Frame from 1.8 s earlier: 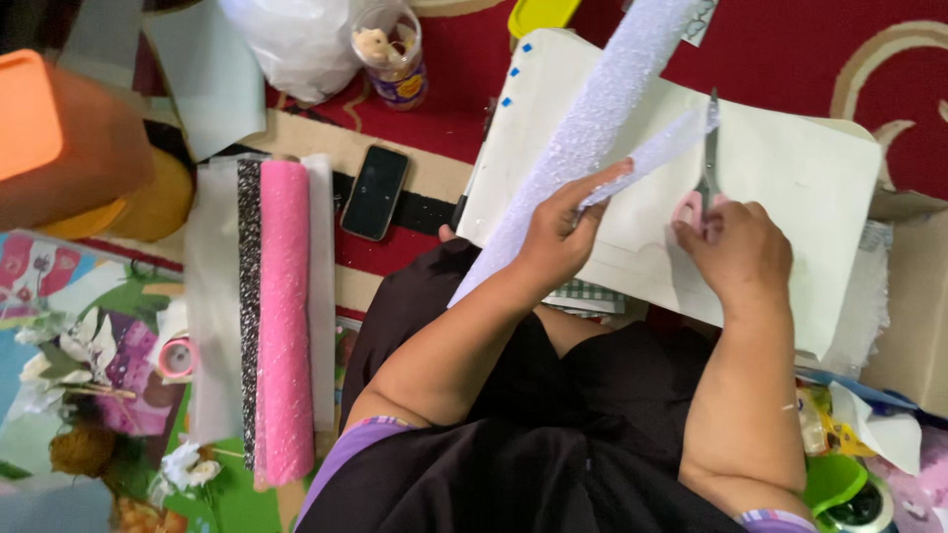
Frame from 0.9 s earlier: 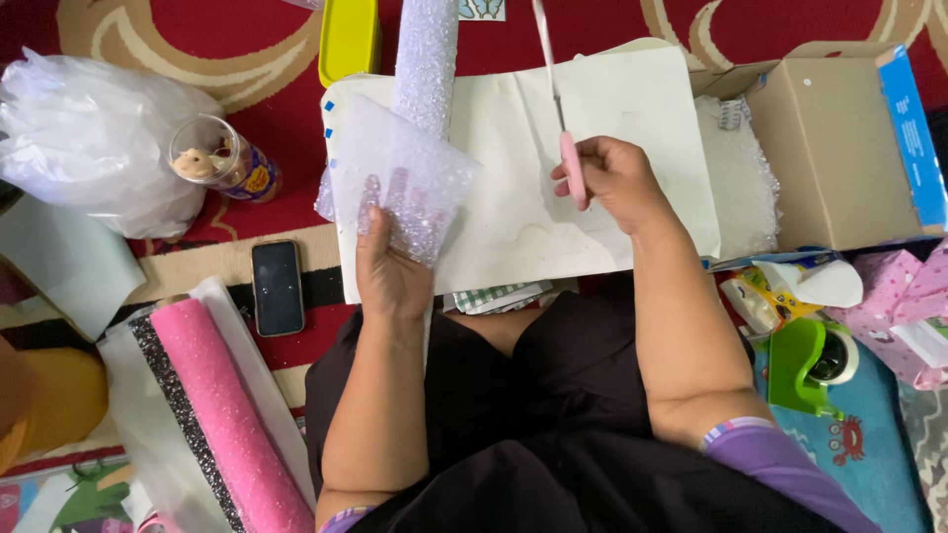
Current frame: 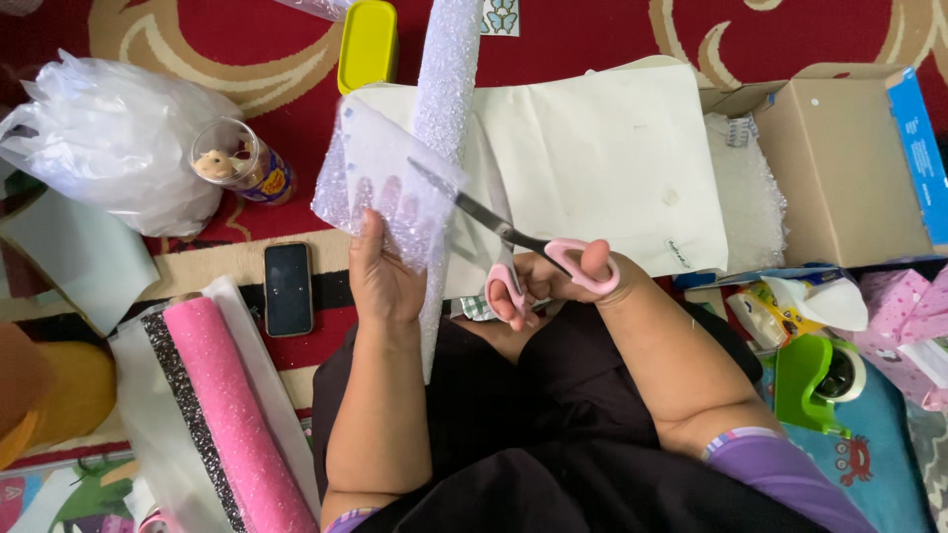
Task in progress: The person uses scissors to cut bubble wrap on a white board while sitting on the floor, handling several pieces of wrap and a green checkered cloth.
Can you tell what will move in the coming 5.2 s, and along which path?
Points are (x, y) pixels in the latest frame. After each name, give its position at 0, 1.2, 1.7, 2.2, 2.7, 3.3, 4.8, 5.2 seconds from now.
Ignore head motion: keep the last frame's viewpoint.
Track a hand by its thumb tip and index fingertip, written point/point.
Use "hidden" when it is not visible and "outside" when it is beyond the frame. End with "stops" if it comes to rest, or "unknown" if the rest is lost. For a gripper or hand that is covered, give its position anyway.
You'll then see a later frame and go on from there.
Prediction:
pink-handled scissors: (507, 234) (507, 237) (510, 239) (520, 225) (520, 221) (525, 230) (573, 154) (573, 154)
small piece of sheer lavender wrap: (385, 181) (362, 186) (374, 187) (420, 190) (436, 198) (434, 199) (493, 201) (778, 101)
left hand: (366, 215)/(383, 197) (354, 225)/(345, 198) (378, 229)/(384, 209) (393, 226)/(411, 229) (400, 225)/(409, 216) (402, 224)/(400, 198) (450, 232)/(460, 240) (460, 233)/(443, 200)
right hand: (616, 250)/(501, 310) (586, 270)/(538, 299) (622, 265)/(531, 314) (618, 259)/(518, 296) (610, 250)/(515, 292) (617, 263)/(514, 300) (558, 243)/(541, 179) (811, 89)/(808, 98)

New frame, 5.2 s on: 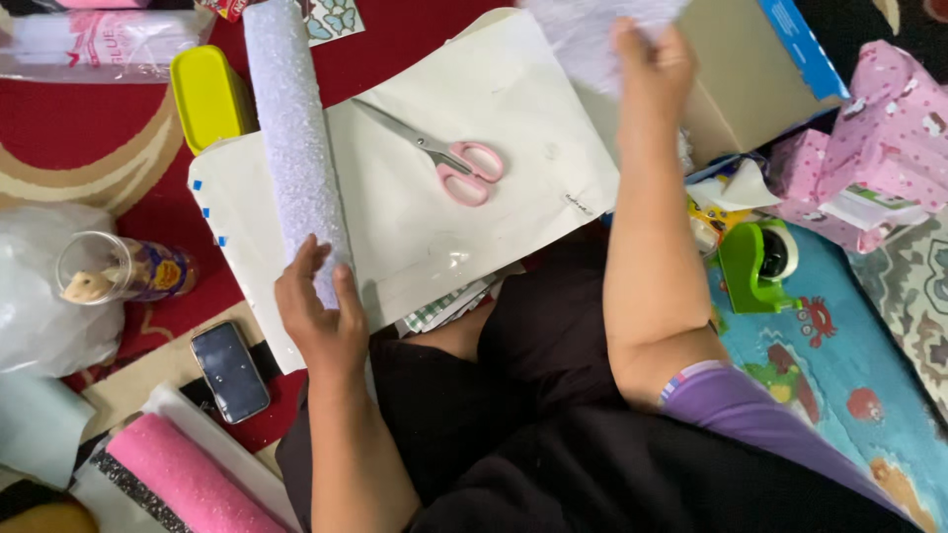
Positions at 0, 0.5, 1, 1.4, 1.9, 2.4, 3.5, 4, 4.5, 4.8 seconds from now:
pink-handled scissors: (434, 148) (434, 148) (487, 123) stops
roll of sparkly lavender wrap: (301, 155) (306, 162) (270, 201) (309, 202) (302, 206) (301, 212) (321, 199) (334, 201) (333, 208) (292, 218)
left hand: (340, 277)/(310, 250) (367, 286)/(295, 247) (327, 283)/(267, 246) (352, 266)/(307, 228) (360, 271)/(302, 237) (329, 268)/(295, 238) (364, 272)/(355, 237) (340, 273)/(314, 236) (356, 276)/(336, 223) (326, 284)/(306, 233)
right hand: (624, 8)/(626, 17) (488, 122)/(520, 56) (486, 161)/(495, 104) (382, 269)/(386, 237) (381, 286)/(385, 272) (398, 246)/(397, 248) (402, 234)/(391, 195) (398, 223)/(377, 220) (401, 230)/(374, 226) (409, 211)/(387, 206)

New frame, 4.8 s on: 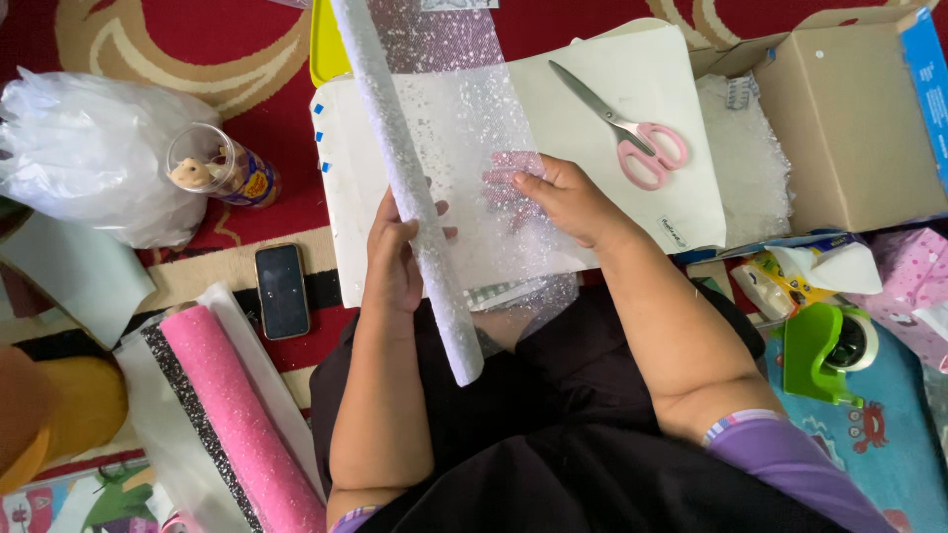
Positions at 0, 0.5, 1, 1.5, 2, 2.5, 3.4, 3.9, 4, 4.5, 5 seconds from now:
pink-handled scissors: (618, 124) (618, 124) (618, 124) (618, 124) (618, 124) (617, 121) (595, 400) (552, 432) (545, 426) (589, 367) (645, 425)
roll of sparkly lavender wrap: (403, 160) (404, 156) (413, 154) (413, 155) (413, 157) (390, 151) (398, 232) (406, 241) (411, 245) (416, 239) (346, 325)
left hand: (416, 231)/(406, 179) (413, 223)/(415, 181) (431, 224)/(399, 180) (426, 212)/(395, 164) (430, 213)/(400, 169) (411, 192)/(380, 158) (455, 316)/(390, 276) (462, 331)/(402, 285) (467, 334)/(405, 289) (466, 344)/(405, 290) (423, 419)/(345, 356)
right hand: (516, 185)/(495, 174) (523, 194)/(534, 125) (519, 188)/(506, 162) (514, 187)/(507, 165) (469, 238)/(485, 168) (622, 145)/(639, 136) (591, 444)/(596, 445) (551, 479)/(551, 478) (545, 471)/(549, 470) (570, 392)/(563, 398) (620, 461)/(606, 452)

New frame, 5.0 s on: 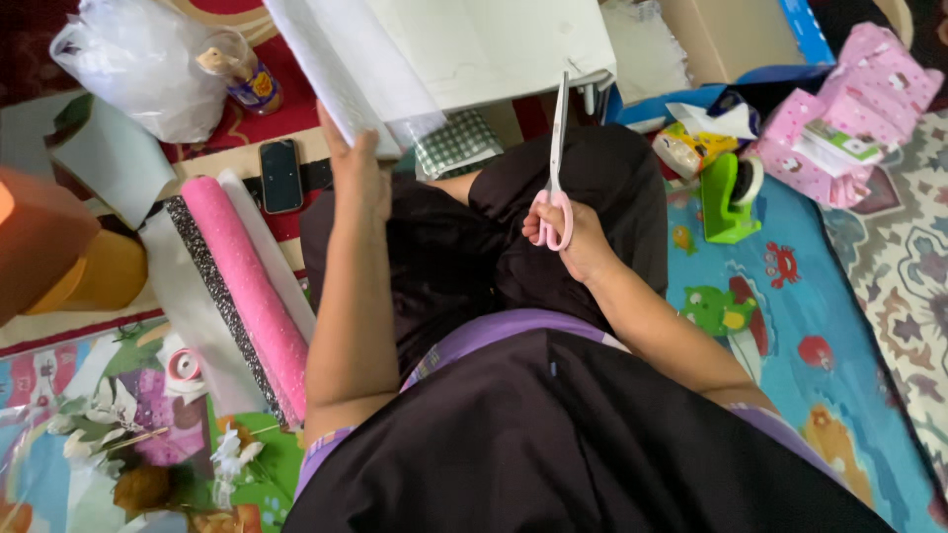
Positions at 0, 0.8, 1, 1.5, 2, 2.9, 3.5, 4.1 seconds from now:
pink-handled scissors: (554, 175) (555, 241) (563, 232) (518, 192) (519, 16) (537, 26) stops
roll of sparkly lavender wrap: (318, 44) (313, 92) (327, 87) (310, 76) outside outside outside outside
left hand: (378, 145)/(321, 97) (372, 185)/(315, 123) (383, 171)/(319, 117) (367, 156)/(307, 107) (387, 106)/(340, 42) (415, 147)/(396, 92) (401, 158)/(383, 98) (409, 157)/(395, 104)
right hand: (539, 214)/(533, 221) (538, 278)/(534, 282) (546, 268)/(541, 272) (505, 231)/(505, 236) (510, 51)/(534, 51) (515, 50)/(523, 60) (555, 69)/(565, 67) (522, 87)/(537, 72)

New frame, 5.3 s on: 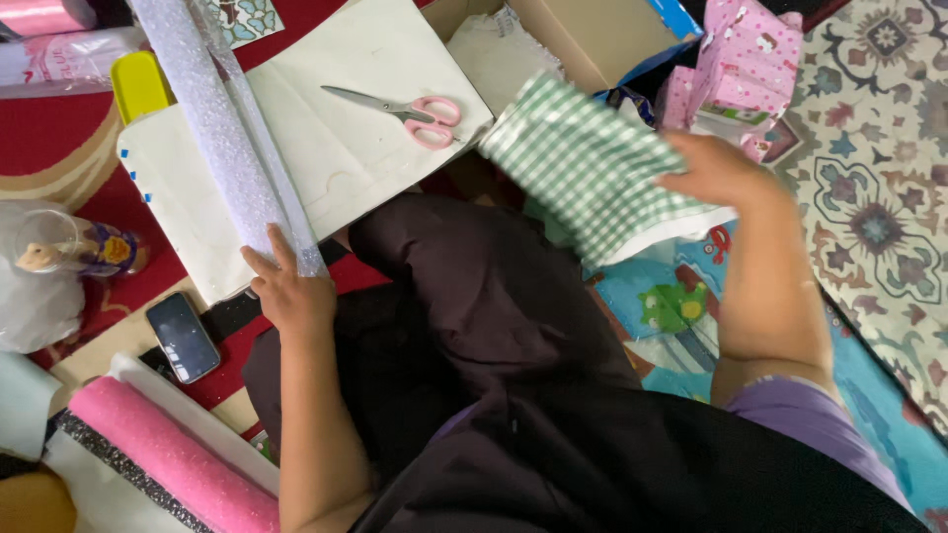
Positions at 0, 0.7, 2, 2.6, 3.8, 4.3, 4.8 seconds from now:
pink-handled scissors: (401, 111) (401, 111) (401, 111) (406, 114) (417, 135) (404, 133) (412, 117)
roll of sparkly lavender wrap: (222, 133) (222, 123) (224, 124) (228, 156) (249, 180) (258, 187) (237, 171)
green checkered cloth: (592, 170) outside (605, 21) stops
left hand: (300, 281)/(273, 240) (321, 277)/(277, 241) (318, 286)/(278, 245) (338, 273)/(278, 241) (371, 277)/(324, 221) (394, 235)/(352, 225) (354, 167)/(315, 149)
right hand: (661, 197)/(663, 158) outside outside (400, 147)/(405, 131) (419, 168)/(428, 154) (394, 198)/(396, 153) (400, 179)/(407, 143)

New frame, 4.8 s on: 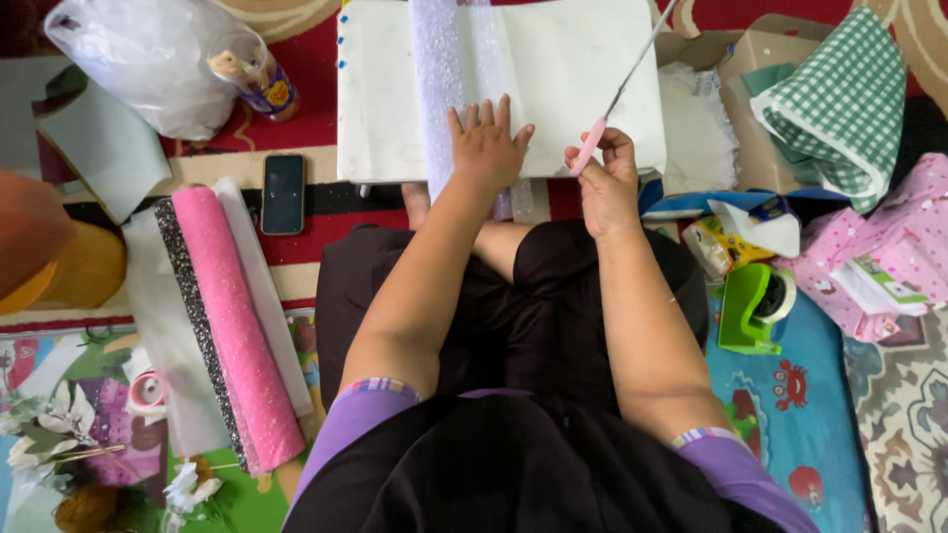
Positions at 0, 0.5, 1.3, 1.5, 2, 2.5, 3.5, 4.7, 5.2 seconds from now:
pink-handled scissors: (609, 111) (605, 107) (543, 152) (547, 157) (554, 162) (559, 167) (523, 146) (549, 138) (500, 132)
roll of sparkly lavender wrap: (440, 74) (442, 66) (447, 66) (447, 69) (448, 76) (446, 93) (440, 86) (398, 109) (390, 96)
left hand: (538, 126)/(509, 93) (534, 117)/(516, 94) (508, 202)/(484, 156) (504, 213)/(481, 162) (489, 222)/(466, 161) (488, 225)/(463, 169) (470, 217)/(452, 175) (447, 199)/(455, 209) (490, 194)/(496, 202)
right hand: (573, 158)/(600, 130) (576, 140)/(608, 121) (535, 177)/(552, 165) (535, 184)/(558, 170) (543, 193)/(576, 198) (547, 204)/(573, 199) (516, 175)/(535, 177) (535, 166)/(562, 156) (502, 162)/(506, 139)

